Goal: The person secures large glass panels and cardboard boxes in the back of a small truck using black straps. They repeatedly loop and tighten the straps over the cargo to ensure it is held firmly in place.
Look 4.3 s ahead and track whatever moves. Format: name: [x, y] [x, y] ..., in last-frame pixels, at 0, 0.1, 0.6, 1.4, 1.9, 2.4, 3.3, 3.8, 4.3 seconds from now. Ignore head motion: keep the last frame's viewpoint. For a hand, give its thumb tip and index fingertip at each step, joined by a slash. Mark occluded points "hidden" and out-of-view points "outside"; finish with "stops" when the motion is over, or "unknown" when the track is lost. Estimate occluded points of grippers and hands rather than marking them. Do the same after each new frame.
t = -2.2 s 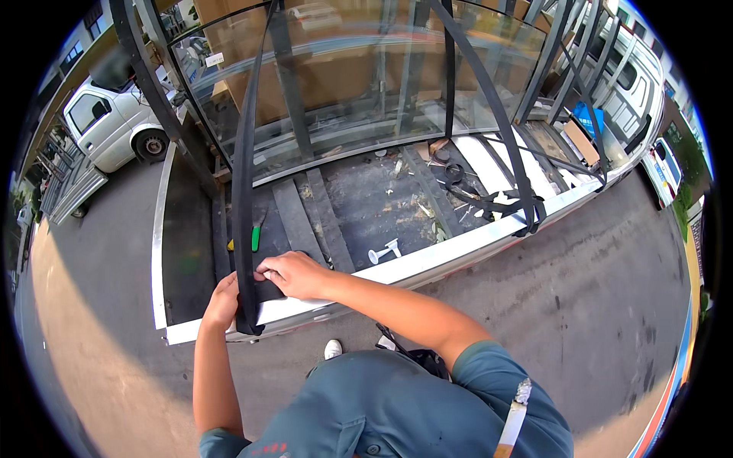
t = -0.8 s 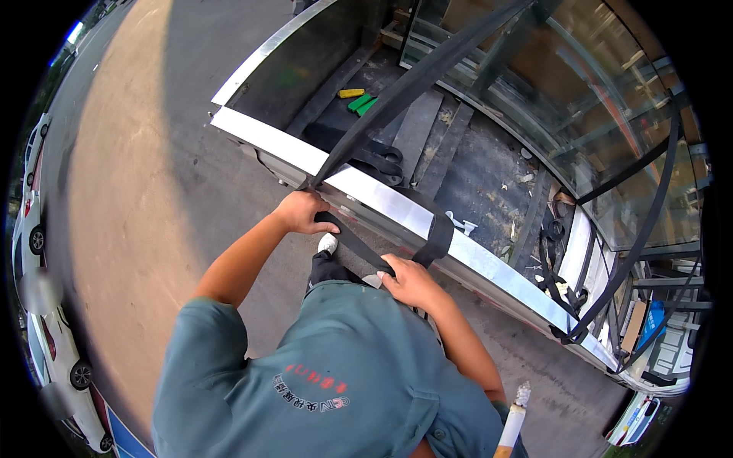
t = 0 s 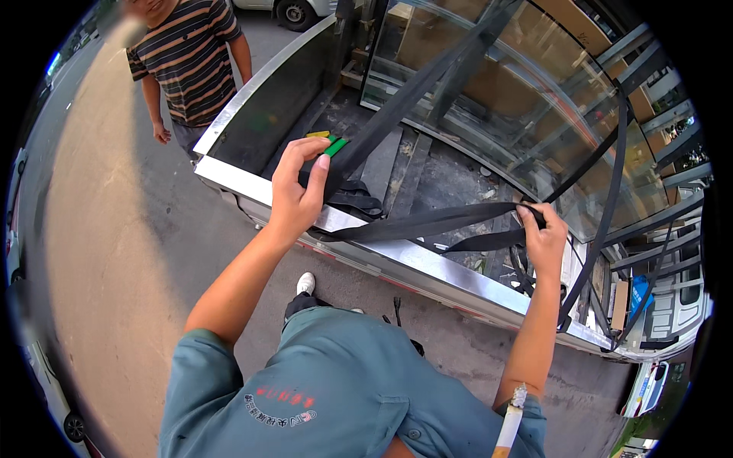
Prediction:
black tie-down strap: [372, 135] [378, 128] [404, 117] [342, 151] [365, 180] [401, 133] [490, 140] [491, 175] [491, 175]
left hand: [331, 161]/[328, 145] [346, 142]/[349, 146] [297, 131]/[306, 152] [291, 263]/[278, 257] [325, 307]/[322, 308] [326, 213]/[286, 211] [434, 210]/[438, 192] [534, 309]/[537, 283] [572, 329]/[593, 310]
right hand: [522, 208]/[528, 211] [497, 161]/[502, 164] [386, 125]/[388, 118] [342, 231]/[353, 219] [348, 230]/[353, 211] [347, 229]/[352, 218] [421, 293]/[432, 283] [477, 399]/[484, 396] [518, 390]/[524, 387]

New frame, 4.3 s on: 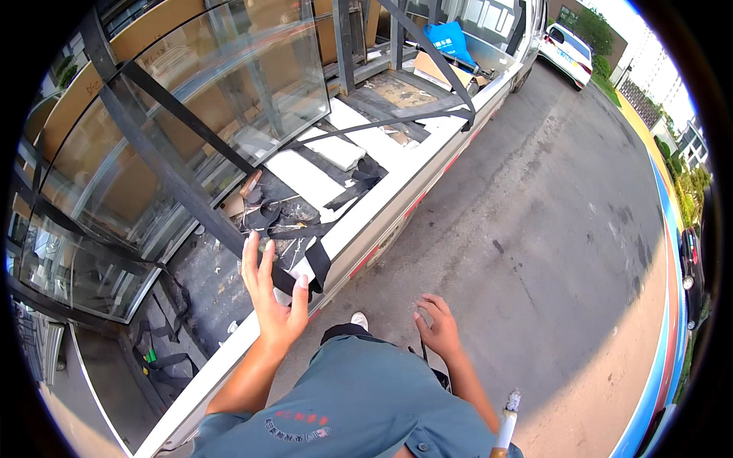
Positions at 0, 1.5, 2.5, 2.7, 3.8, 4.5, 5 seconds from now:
black tie-down strap: [435, 57] [422, 48] [420, 46] [419, 47] [434, 82] [415, 59] [410, 47]
left hand: [299, 278]/[270, 241] [402, 187]/[377, 173] [410, 202]/[381, 176] [404, 197]/[377, 179] [398, 201]/[364, 196] [402, 199]/[367, 197] [402, 202]/[368, 200]
right hand: [418, 314]/[421, 303] [432, 117]/[435, 114] [423, 130]/[436, 128] [421, 130]/[432, 129] [422, 124]/[419, 123] [425, 64]/[423, 56] [423, 60]/[418, 74]

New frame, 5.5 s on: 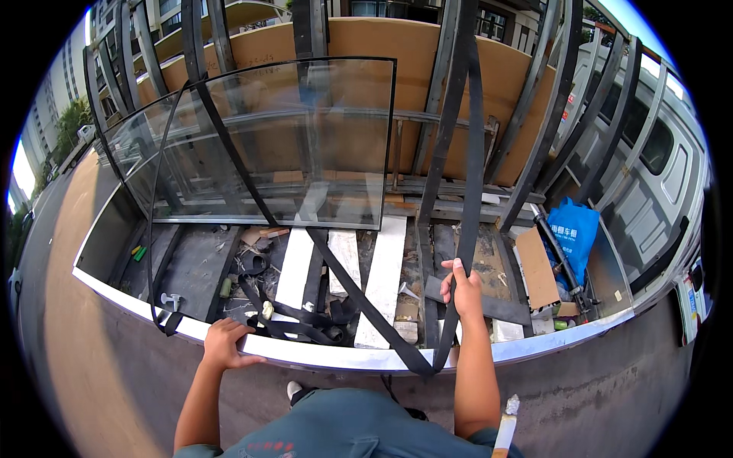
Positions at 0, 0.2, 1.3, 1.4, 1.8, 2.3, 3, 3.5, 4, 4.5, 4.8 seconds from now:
black tie-down strap: [472, 206] [470, 206] [478, 203] [480, 206] [475, 201] [473, 191] [469, 226] [468, 223] [475, 218] stops

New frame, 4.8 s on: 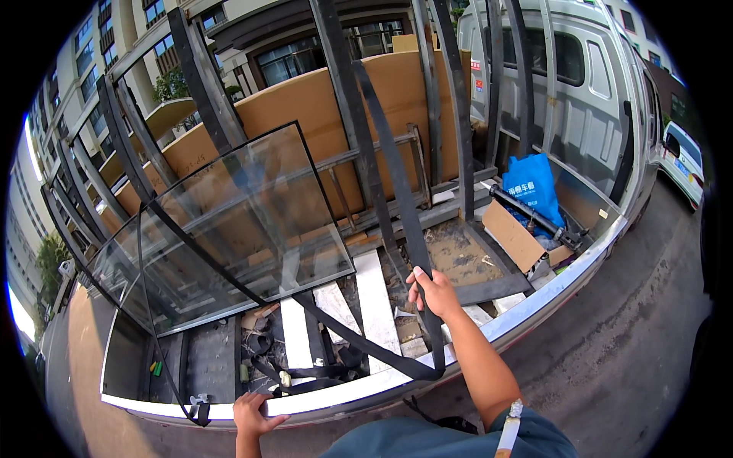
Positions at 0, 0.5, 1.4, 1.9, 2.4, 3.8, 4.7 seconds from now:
black tie-down strap: [149, 309] [149, 309] [149, 309] [149, 309] [149, 309] [153, 328] [145, 329]
black tie-down strap: [411, 223] [412, 224] [413, 231] [421, 232] [428, 206] [354, 253] [354, 253]
left hand: [288, 416]/[269, 401] [289, 416]/[270, 400] [289, 417]/[270, 401] [294, 418]/[270, 398] [295, 417]/[274, 397] [206, 383]/[216, 387] [160, 392]/[165, 397]
right hand: [418, 268]/[410, 284] [419, 267]/[411, 283] [420, 267]/[413, 281] [426, 264]/[419, 278] [442, 255]/[451, 240] [207, 390]/[206, 388] [206, 409]/[218, 405]

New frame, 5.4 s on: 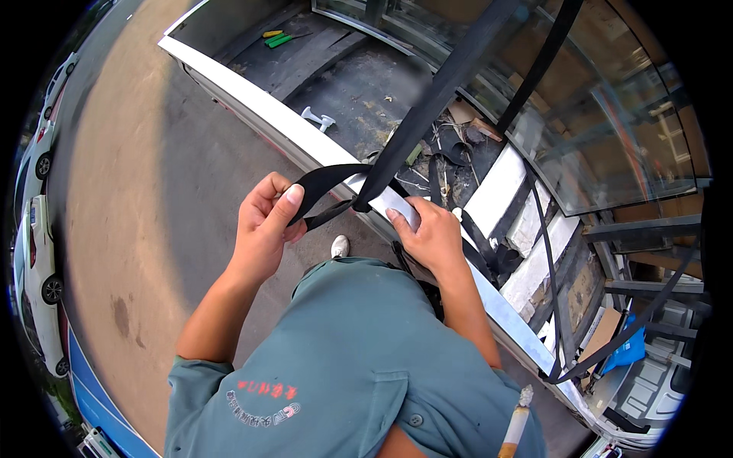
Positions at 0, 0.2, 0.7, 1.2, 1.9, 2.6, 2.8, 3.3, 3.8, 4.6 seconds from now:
black tie-down strap: [418, 120] [423, 110] [441, 139] [455, 103] [460, 84] [403, 93] [378, 106] [397, 80] [394, 66] [496, 79]
left hand: [290, 188]/[285, 208] [267, 213]/[260, 235] [334, 246]/[326, 241] [327, 50]/[351, 63] [428, 131]/[428, 163] [408, 187]/[401, 146] [392, 269]/[405, 252] [360, 249]/[380, 230] [323, 221]/[327, 214] [404, 127]/[420, 98]
right hand: [391, 214]/[409, 203] [396, 218]/[413, 203] [395, 215]/[409, 204] [411, 142]/[375, 150] [466, 229]/[435, 252] [452, 311]/[438, 331] [434, 295]/[418, 307] [412, 285]/[397, 296] [406, 285]/[385, 284] [503, 350]/[520, 333]

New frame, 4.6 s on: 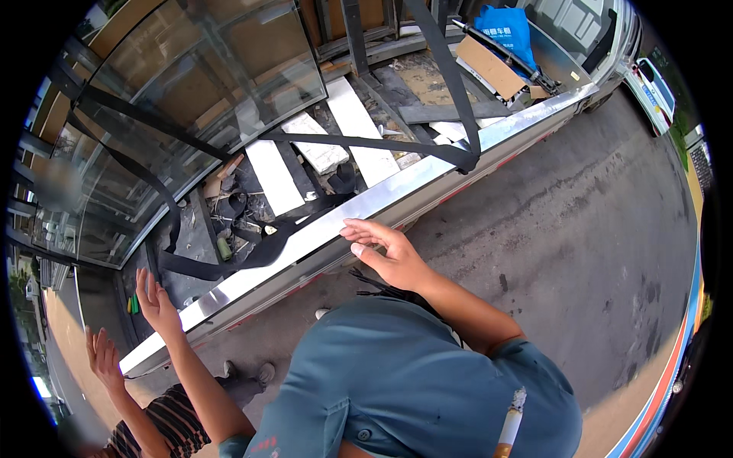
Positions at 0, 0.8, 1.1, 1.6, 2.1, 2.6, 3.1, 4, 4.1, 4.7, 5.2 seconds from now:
black tie-down strap: [450, 74] [447, 71] [443, 52] [425, 19] [412, 9] [414, 25] [402, 35] [461, 84] [458, 85] [445, 86] [481, 78]
left hand: [158, 286]/[143, 270] [380, 158]/[388, 147] [373, 168]/[378, 161] [350, 164]/[353, 131] [117, 101]/[106, 117] [118, 92]/[127, 100] [218, 164]/[216, 173] [447, 159]/[448, 135] [433, 133]/[431, 124] [434, 104]/[447, 116] [428, 136]/[442, 146]
right hand: [359, 248]/[349, 219] [460, 173]/[460, 155] [466, 177]/[465, 157] [426, 196]/[407, 157] [389, 161]/[396, 143] [392, 158]/[397, 148] [470, 160]/[480, 161] [530, 132]/[528, 122] [501, 101]/[496, 92] [415, 85]/[408, 88] [474, 123]/[474, 124]

